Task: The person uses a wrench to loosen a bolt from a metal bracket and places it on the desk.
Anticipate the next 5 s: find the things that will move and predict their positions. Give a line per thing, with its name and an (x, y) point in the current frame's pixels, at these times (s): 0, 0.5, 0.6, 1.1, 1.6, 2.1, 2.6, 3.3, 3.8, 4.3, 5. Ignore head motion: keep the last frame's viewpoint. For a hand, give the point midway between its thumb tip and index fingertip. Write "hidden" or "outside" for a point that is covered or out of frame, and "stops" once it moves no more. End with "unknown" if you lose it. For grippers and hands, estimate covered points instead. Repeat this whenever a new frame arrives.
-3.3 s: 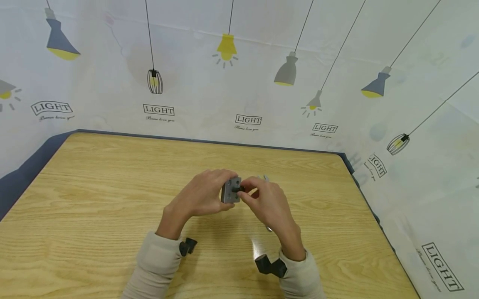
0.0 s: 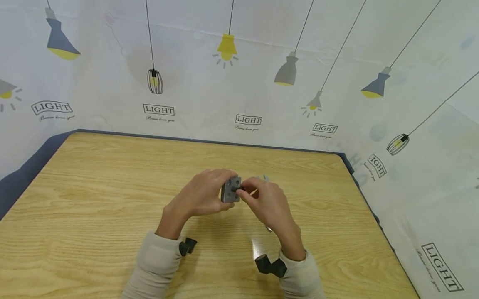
gray metal bracket with holes: (231, 189) (231, 190) (231, 190) (231, 189) (231, 190) (231, 190) (231, 189) (230, 188) (230, 189) (229, 188) (217, 199)
left hand: (237, 189) (237, 189) (237, 189) (237, 189) (237, 189) (236, 188) (236, 188) (236, 187) (235, 188) (235, 187) (225, 194)

